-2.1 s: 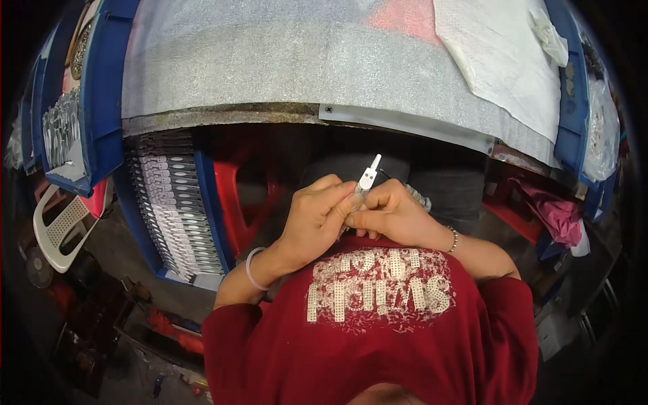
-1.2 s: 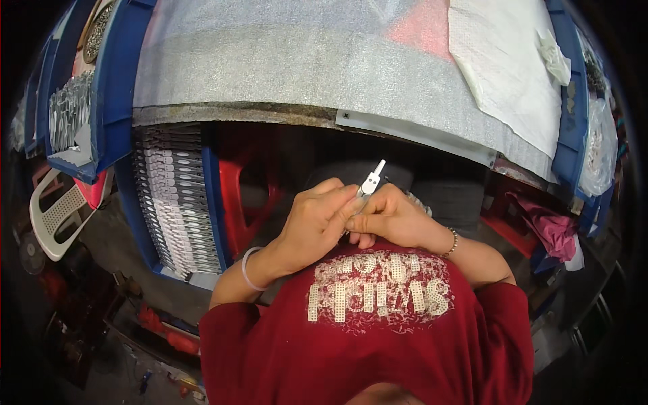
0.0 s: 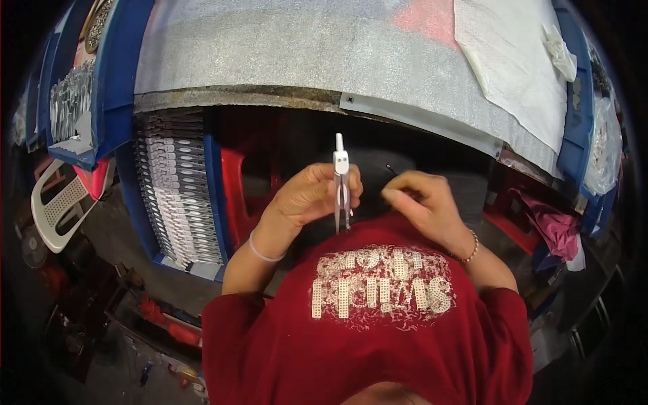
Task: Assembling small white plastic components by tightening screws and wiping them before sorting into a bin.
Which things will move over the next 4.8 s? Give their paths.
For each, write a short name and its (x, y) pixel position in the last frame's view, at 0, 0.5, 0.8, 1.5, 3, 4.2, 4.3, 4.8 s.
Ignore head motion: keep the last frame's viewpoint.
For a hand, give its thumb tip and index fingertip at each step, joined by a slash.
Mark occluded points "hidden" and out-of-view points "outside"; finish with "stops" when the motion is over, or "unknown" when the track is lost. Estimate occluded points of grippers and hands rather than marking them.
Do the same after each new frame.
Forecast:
metal drawing compass with white head: (342, 182) (339, 167) (349, 172) (350, 170) (360, 163) (364, 163) stops
small screwdriver: (394, 172) (412, 180) (403, 197) (390, 187) (401, 185) (407, 181) (406, 179) (399, 181)
left hand: (330, 186)/(352, 186) (340, 176)/(351, 182) (355, 178)/(365, 179) (356, 176)/(361, 180) (366, 171)/(360, 171) (373, 169)/(371, 176) stops
right hand: (386, 199)/(391, 195) (408, 202)/(413, 175) (416, 221)/(411, 196) (405, 204)/(395, 181) (399, 201)/(375, 169) (412, 197)/(408, 174) (411, 195)/(408, 175) (409, 202)/(394, 172)

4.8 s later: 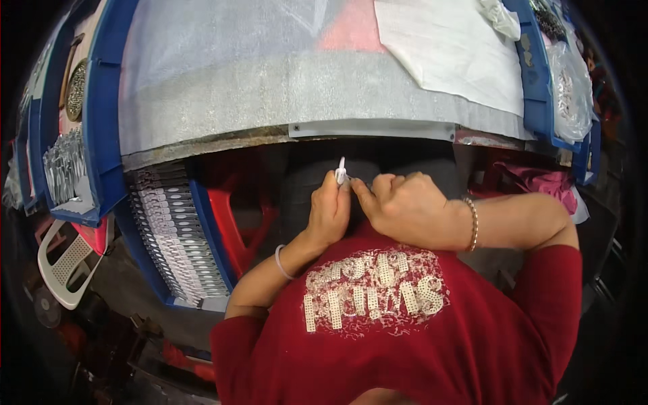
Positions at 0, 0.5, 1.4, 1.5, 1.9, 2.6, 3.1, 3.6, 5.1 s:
metal drawing compass with white head: (340, 179) (338, 177) (332, 197) (342, 196) (347, 188) (330, 227) (329, 228) (329, 218) hidden
small screwdriver: (369, 187) (372, 186) (393, 203) (393, 203) hidden hidden hidden hidden hidden
crumpled white wiping cloth: (500, 18) (500, 18) (500, 18) (498, 13) (333, 199) (324, 203) (318, 210) (323, 223) (478, 40)
left hand: (346, 183)/(343, 186) (344, 181)/(342, 183) (323, 184)/(358, 195) (331, 184)/(368, 196) (343, 206)/(340, 187) (330, 223)/(324, 206) (321, 227)/(315, 212) (314, 235)/(331, 237) (274, 260)/(242, 211)
right hand: (383, 205)/(363, 180) (379, 201)/(356, 177) (513, 55)/(513, 36) (510, 20)/(513, 6) (377, 184)/(371, 178) (350, 202)/(328, 187) (346, 209)/(324, 194) (344, 223)/(323, 214) (272, 267)/(261, 265)

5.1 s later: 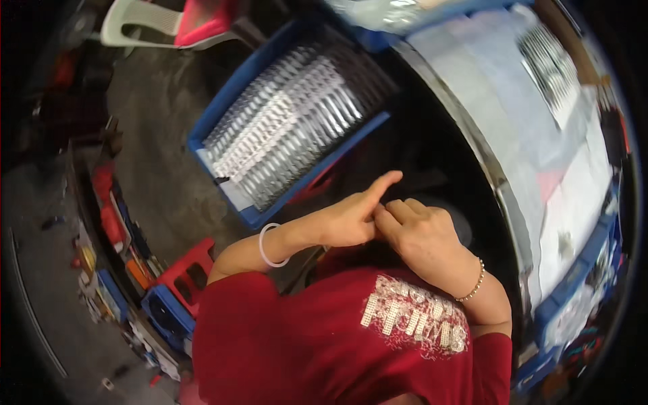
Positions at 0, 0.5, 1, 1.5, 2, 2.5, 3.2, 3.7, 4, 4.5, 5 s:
metal drawing compass with white head: hidden (303, 119) (229, 145) (229, 151) hidden hidden hidden hidden hidden hidden hidden
small screwdriver: hidden hidden hidden hidden hidden hidden hidden (459, 258) (465, 270) (454, 253) (448, 249)
metal drawing compass with white head: hidden hidden hidden hidden hidden hidden (562, 55) (455, 227) (448, 224) (443, 228) (440, 231)
left hand: (376, 229)/(398, 175) (282, 167)/(264, 144) (321, 189)/(317, 177) (326, 187)/(318, 173) (313, 192)/(309, 181) (496, 153)/(506, 146) (554, 55)/(562, 57) (459, 231)/(464, 235) (452, 229)/(452, 242) (445, 234)/(444, 245) (443, 236)/(435, 237)
right hand: (391, 234)/(390, 224) (321, 127)/(315, 119) (229, 145)/(225, 137) (229, 145)/(227, 138) (383, 199)/(380, 189) (443, 251)/(450, 254) (451, 244)/(441, 254) (455, 264)/(466, 248) (464, 280)/(473, 265) (462, 271)/(471, 254) (455, 266)/(462, 250)

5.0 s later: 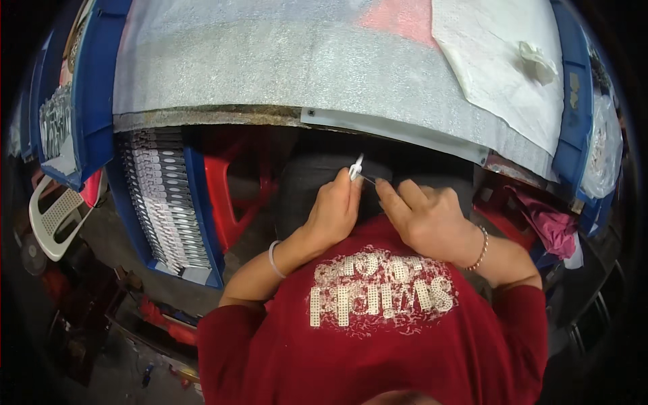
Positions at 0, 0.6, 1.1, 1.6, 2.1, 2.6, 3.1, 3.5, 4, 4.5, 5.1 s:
small screwdriver: (378, 184) (389, 187) (377, 181) (384, 185) (382, 181) (378, 183) (388, 192) (378, 185) (368, 181) (362, 172) (380, 182)
right hand: (392, 205)/(384, 184) (385, 197)/(371, 170) (386, 201)/(369, 174) (399, 215)/(390, 186) (394, 204)/(387, 184) (387, 205)/(370, 177) (387, 208)/(382, 181) (396, 213)/(385, 186) (380, 197)/(373, 173) (385, 202)/(368, 173) (398, 214)/(388, 184)

